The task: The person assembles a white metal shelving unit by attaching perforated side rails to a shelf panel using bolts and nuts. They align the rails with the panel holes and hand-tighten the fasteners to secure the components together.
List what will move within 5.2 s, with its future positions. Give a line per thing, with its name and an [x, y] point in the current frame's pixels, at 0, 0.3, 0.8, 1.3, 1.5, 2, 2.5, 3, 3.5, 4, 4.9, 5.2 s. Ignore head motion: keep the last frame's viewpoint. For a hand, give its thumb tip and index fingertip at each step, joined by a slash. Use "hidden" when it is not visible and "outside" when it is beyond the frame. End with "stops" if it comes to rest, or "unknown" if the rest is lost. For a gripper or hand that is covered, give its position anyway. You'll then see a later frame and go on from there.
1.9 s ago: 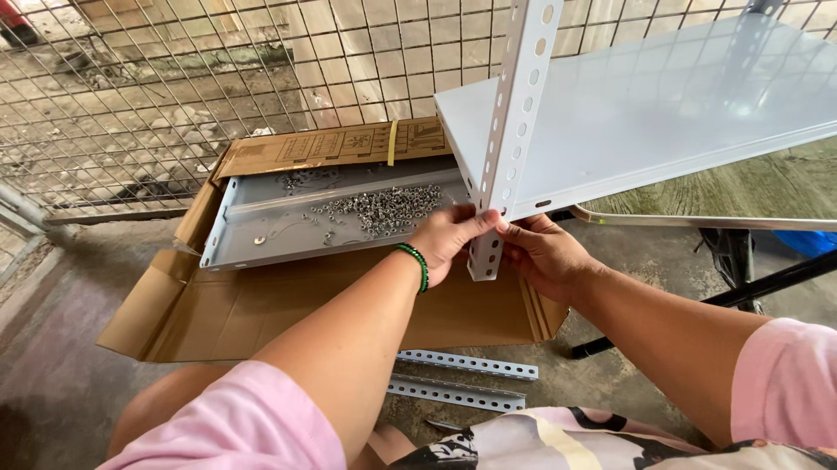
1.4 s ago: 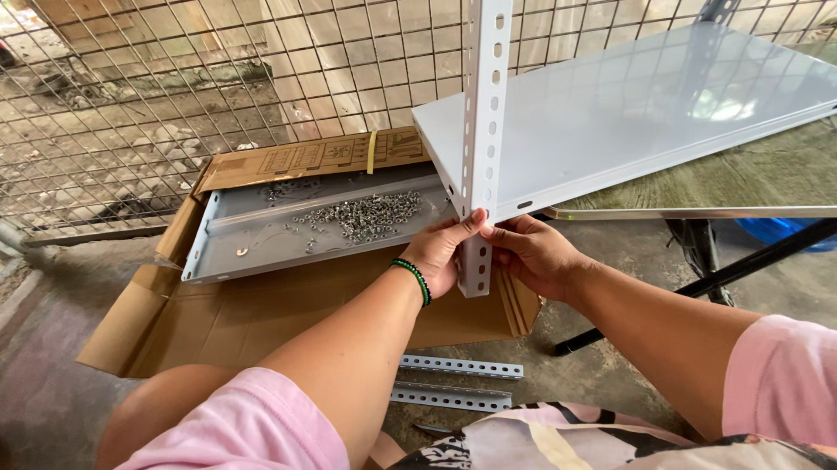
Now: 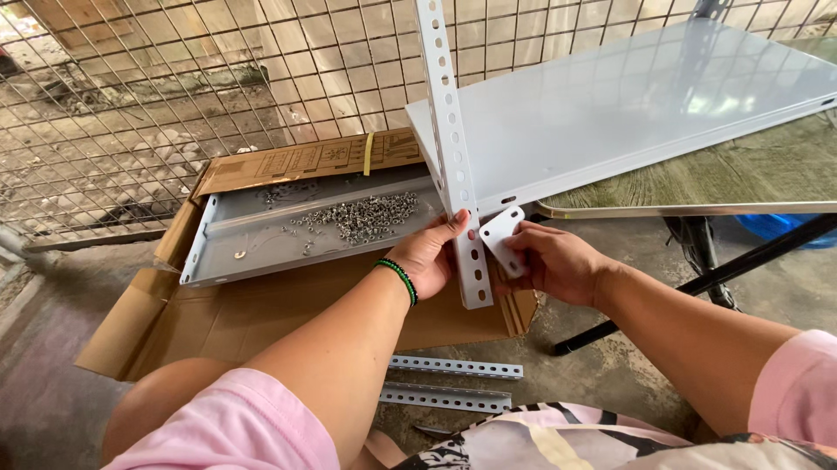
white perforated angle rail: [449, 117] [449, 114] [455, 105] [451, 99] [448, 102] [438, 101] [457, 102] [458, 102] [450, 99] [450, 98] [466, 88] [460, 93]
white metal shelf panel: [621, 107] [629, 102] [634, 94] [636, 90] [628, 88] [629, 89] [626, 87] [629, 85] [630, 81] [629, 81] [643, 65] [640, 69]
white corner bracket plate: [502, 239] [508, 181] [514, 173] [504, 181] [499, 186] [492, 178] [494, 172] [500, 170] [492, 166] [495, 170] [510, 134] [518, 155]
left hand: [462, 210]/[472, 208] [469, 207]/[473, 207] [467, 202]/[472, 203] [465, 191]/[471, 186] [465, 187]/[474, 182] [467, 185]/[473, 180] [470, 179]/[479, 177] [468, 174]/[477, 176] [463, 165]/[477, 170] [464, 163]/[481, 167] [481, 137]/[481, 136] [485, 155]/[483, 144]
right hand: [513, 237]/[498, 239] [518, 193]/[522, 196] [526, 191]/[527, 162] [526, 171]/[522, 179] [505, 183]/[500, 198] [502, 169]/[501, 196] [509, 175]/[505, 195] [537, 172]/[530, 170] [505, 195]/[502, 172] [506, 191]/[504, 180] [518, 139]/[519, 129] [577, 120]/[576, 115]

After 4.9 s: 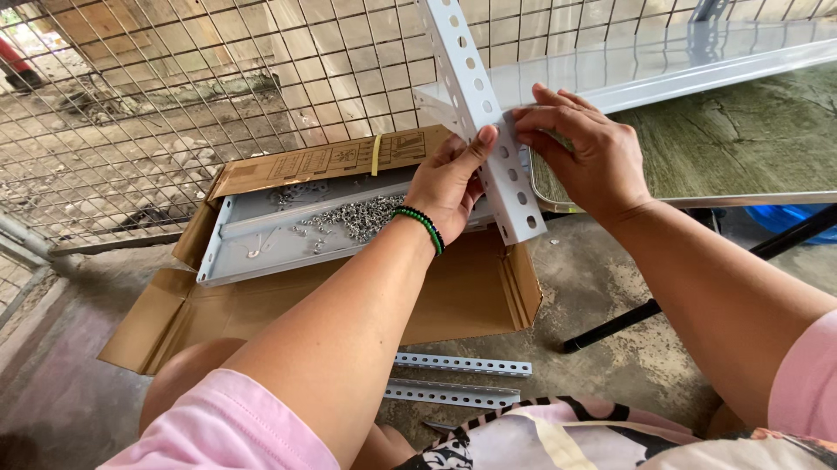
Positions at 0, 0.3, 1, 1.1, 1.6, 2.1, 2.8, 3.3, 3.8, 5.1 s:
white perforated angle rail: [472, 89] [467, 93] [464, 123] [469, 129] [480, 118] [467, 128] [469, 133] [480, 136] [483, 137] [501, 139]
white metal shelf panel: [641, 65] [638, 69] [624, 99] [625, 99] [629, 104] [619, 113] [621, 113] [624, 113] [625, 113] [602, 115]
white corner bracket plate: [514, 131] [522, 153] [506, 188] [509, 193] [513, 193] [509, 197] [509, 201] [512, 197] [517, 200] [530, 191]
left hand: [486, 135]/[486, 135] [490, 152]/[489, 143] [495, 213]/[459, 181] [497, 223]/[453, 171] [494, 214]/[464, 159] [497, 215]/[476, 173] [496, 217]/[478, 176] [497, 215]/[473, 166] [498, 217]/[475, 174] [510, 205]/[482, 154]
right hand: [522, 136]/[523, 126] [579, 118]/[578, 114] [529, 177]/[522, 187] [529, 179]/[524, 191] [538, 178]/[531, 199] [534, 183]/[529, 203] [534, 188]/[526, 204] [536, 185]/[531, 204] [543, 209]/[535, 209] [439, 251]/[435, 259]

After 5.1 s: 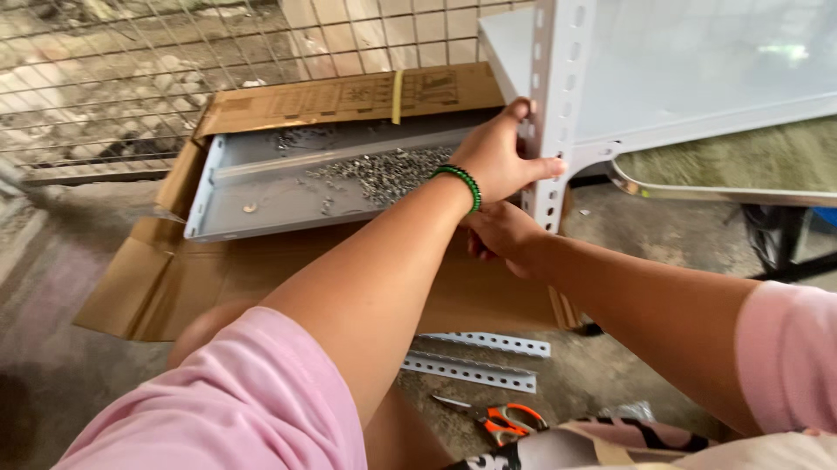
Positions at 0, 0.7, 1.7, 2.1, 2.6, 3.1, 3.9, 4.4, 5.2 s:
white perforated angle rail: [560, 85] [556, 84] [553, 62] [542, 75] [505, 101] [480, 117] [478, 86] [499, 77] [505, 61]
white metal shelf panel: [706, 59] [614, 72] [755, 37] [742, 50] [627, 97] [523, 118] [581, 83] [699, 44] [716, 31]
white corner bracket plate: [587, 155] [583, 149] hidden hidden hidden hidden [553, 262] [564, 205] [526, 127]
left hand: [562, 172]/[529, 104] [559, 167]/[537, 101] [548, 170]/[515, 101] [548, 165]/[512, 89] [516, 150]/[504, 109] [494, 136]/[482, 103] [491, 134]/[479, 83] [503, 144]/[474, 76] [505, 138]/[484, 87]
right hand: [462, 218]/[457, 227] [404, 191]/[409, 191] [535, 241]/[539, 233] [648, 252]/[639, 249] [534, 282]/[535, 273] [529, 312]/[526, 300] [561, 263]/[568, 260] [599, 197]/[601, 203] [522, 115]/[549, 105]

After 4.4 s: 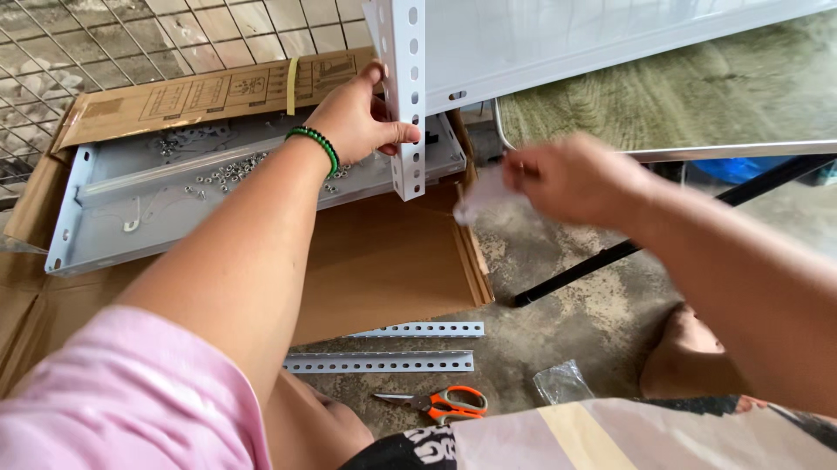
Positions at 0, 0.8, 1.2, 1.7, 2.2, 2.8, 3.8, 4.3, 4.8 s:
white perforated angle rail: [405, 65] [410, 49] [418, 54] [412, 56] [410, 53] [416, 44] [417, 39] stops
white metal shelf panel: [588, 26] [602, 13] [603, 13] [602, 13] [598, 3] outside outside stops
white corner bracket plate: [484, 193] [438, 117] [435, 114] [437, 110] [445, 76] [458, 60] [459, 62] [461, 61] [454, 62]
left hand: [417, 135]/[382, 65] [419, 129]/[395, 77] [419, 134]/[407, 75] [421, 119]/[405, 74] [418, 80]/[407, 41] [414, 60]/[411, 30] stops
right hand: [515, 183]/[519, 189] [432, 104]/[458, 92] [432, 101]/[458, 93] [432, 95]/[454, 89] [454, 84]/[460, 102] [486, 89]/[475, 96] [447, 109]/[447, 116] [475, 105]/[465, 110] [468, 47]/[476, 60]

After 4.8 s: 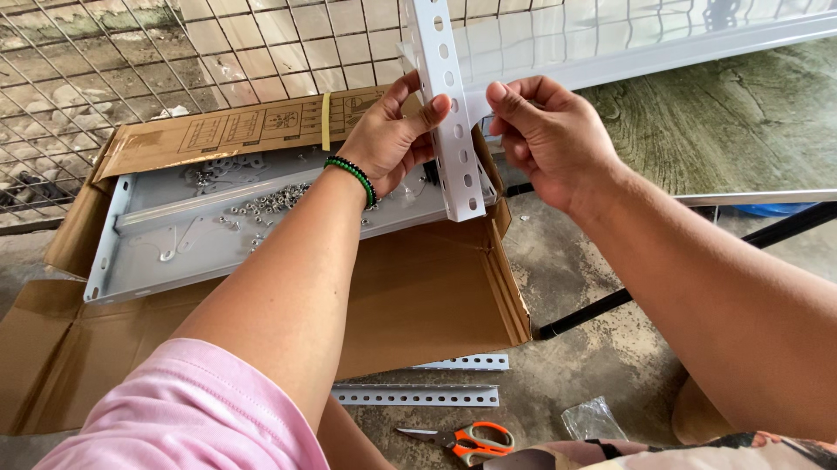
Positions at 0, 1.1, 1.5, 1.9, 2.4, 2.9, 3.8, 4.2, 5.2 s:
white metal shelf panel: [628, 38] [624, 35] [622, 35] [626, 36] [629, 35] [627, 32] [628, 32] [625, 37] [568, 45]
white corner bracket plate: [479, 103] [482, 101] [483, 102] [484, 100] [485, 96] [484, 91] [483, 84] [486, 84] [472, 80]
small silver bolt: hidden hidden [506, 91] [505, 88] [505, 87] [506, 86] [502, 79] [506, 78] [492, 75]
left hand: [443, 103]/[437, 75] [448, 101]/[439, 73] [450, 102]/[439, 67] [452, 99]/[442, 66] [454, 98]/[443, 60] [457, 98]/[443, 62] [451, 95]/[445, 62] [452, 94]/[446, 61] [440, 93]/[427, 59]
right hand: [495, 92]/[500, 103] [507, 96]/[507, 89] [510, 100]/[508, 97] [512, 97]/[510, 95] [510, 89]/[513, 87] [512, 89]/[514, 94] [533, 141]/[516, 133] [505, 128]/[491, 124] [398, 205]/[395, 193]

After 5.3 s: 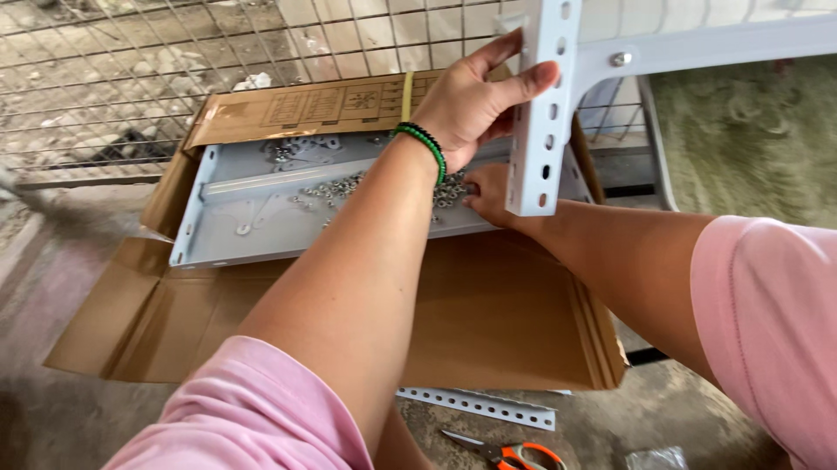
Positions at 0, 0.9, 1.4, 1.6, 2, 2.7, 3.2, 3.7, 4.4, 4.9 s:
white perforated angle rail: [547, 68] [542, 48] [545, 38] [546, 39] [546, 43] [542, 46] [549, 45] [545, 48] [551, 51] [543, 42]
white metal shelf panel: [719, 23] outside outside outside outside [792, 2] [789, 2] [780, 8] [788, 10] [788, 7]
left hand: [549, 77]/[537, 35] [538, 57]/[534, 23] [541, 52]/[524, 27] [540, 54]/[524, 29] [543, 61]/[515, 31] [547, 50]/[529, 22] [546, 53]/[513, 26] [545, 65]/[524, 32] [549, 58]/[546, 17] [534, 56]/[512, 14]
right hand: [464, 199]/[469, 188] [595, 123]/[596, 116] [565, 64]/[565, 53] [555, 63]/[564, 53] [553, 67]/[591, 34] [584, 75]/[573, 85] [569, 54]/[552, 63] [568, 69]/[555, 82] [569, 67]/[553, 73] [563, 63]/[555, 69]

